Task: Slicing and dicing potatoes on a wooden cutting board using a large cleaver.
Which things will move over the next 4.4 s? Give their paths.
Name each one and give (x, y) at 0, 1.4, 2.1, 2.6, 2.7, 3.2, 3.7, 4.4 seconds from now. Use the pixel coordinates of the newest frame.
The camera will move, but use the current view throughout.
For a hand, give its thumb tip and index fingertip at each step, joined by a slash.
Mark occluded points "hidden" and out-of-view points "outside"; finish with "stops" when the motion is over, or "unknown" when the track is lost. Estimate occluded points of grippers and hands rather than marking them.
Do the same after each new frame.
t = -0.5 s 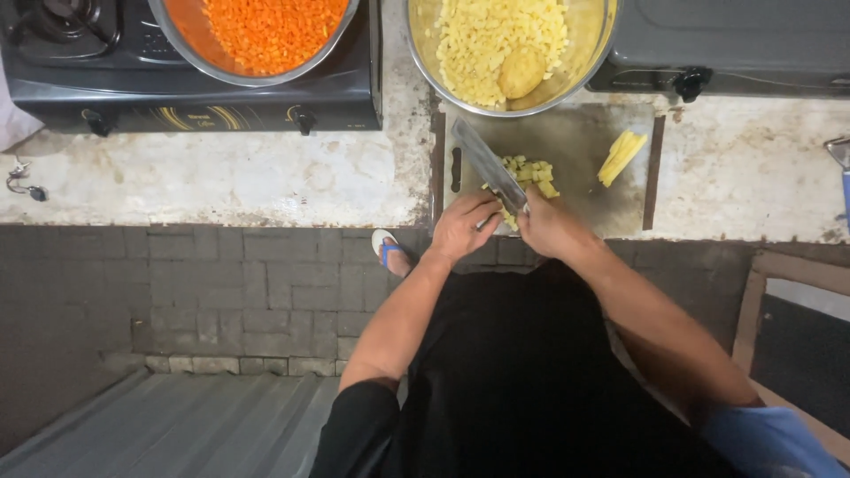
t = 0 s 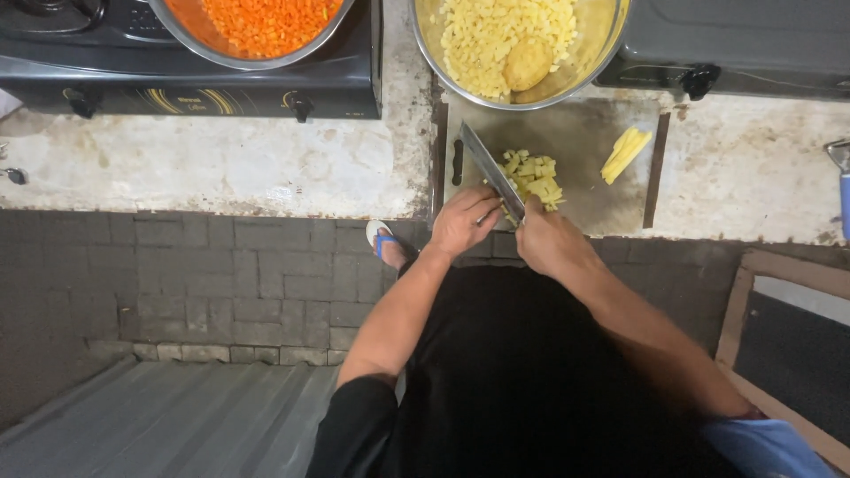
large steel cleaver with black handle: (497, 178) (512, 182) (615, 229) (616, 196) (614, 190) (599, 199) (575, 193) (559, 186)
small pile of diced potato: (531, 178) (550, 189) (539, 178) (539, 178) (539, 178) (563, 174) (570, 179) (575, 174)
left hand: (503, 208)/(501, 203) (534, 235)/(540, 201) (551, 217)/(579, 167) (542, 248)/(505, 159) (550, 248)/(504, 163) (561, 226)/(519, 142) (563, 196)/(563, 149) (574, 182)/(566, 152)
right hand: (521, 232)/(534, 212) (569, 242)/(577, 218) (640, 283)/(663, 288) (643, 250)/(651, 233) (637, 243)/(638, 226) (608, 245)/(604, 232) (580, 239)/(575, 223) (555, 238)/(545, 232)

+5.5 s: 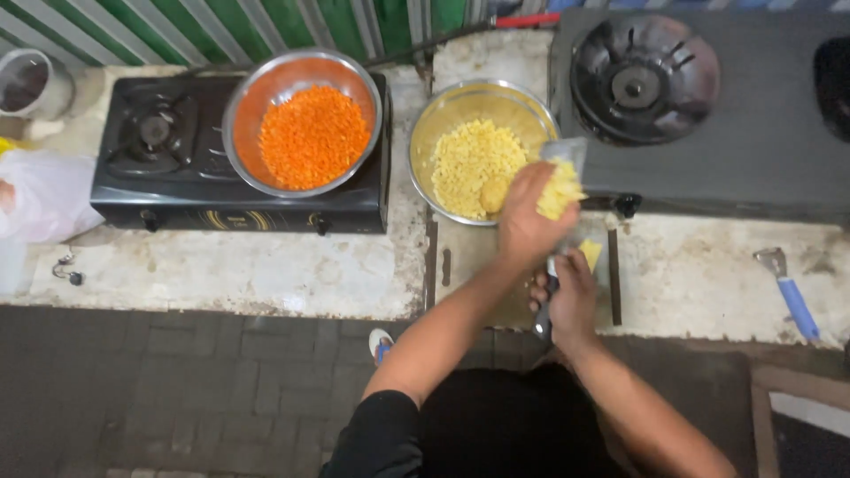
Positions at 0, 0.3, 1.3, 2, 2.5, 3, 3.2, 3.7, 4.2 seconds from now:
large steel cleaver with black handle: (556, 219) (531, 173) (583, 285) (571, 304) (533, 297) (527, 289) (520, 286) stops
small pile of diced potato: (558, 190) (492, 124) hidden hidden hidden hidden hidden hidden hidden
left hand: (575, 207)/(553, 169) (497, 127)/(475, 120) (497, 155)/(503, 133) (526, 260)/(528, 240) (534, 287)/(523, 253) (534, 283)/(515, 246) (533, 290)/(514, 250) (503, 324)/(504, 255) (528, 287)/(500, 250)
right hand: (558, 259)/(553, 259) (544, 208)/(542, 205) (607, 331)/(599, 337) (589, 343)/(581, 339) (550, 332)/(540, 326) (539, 323)/(528, 317) (527, 321)/(517, 319) (528, 318)/(521, 307) (522, 319)/(512, 323)

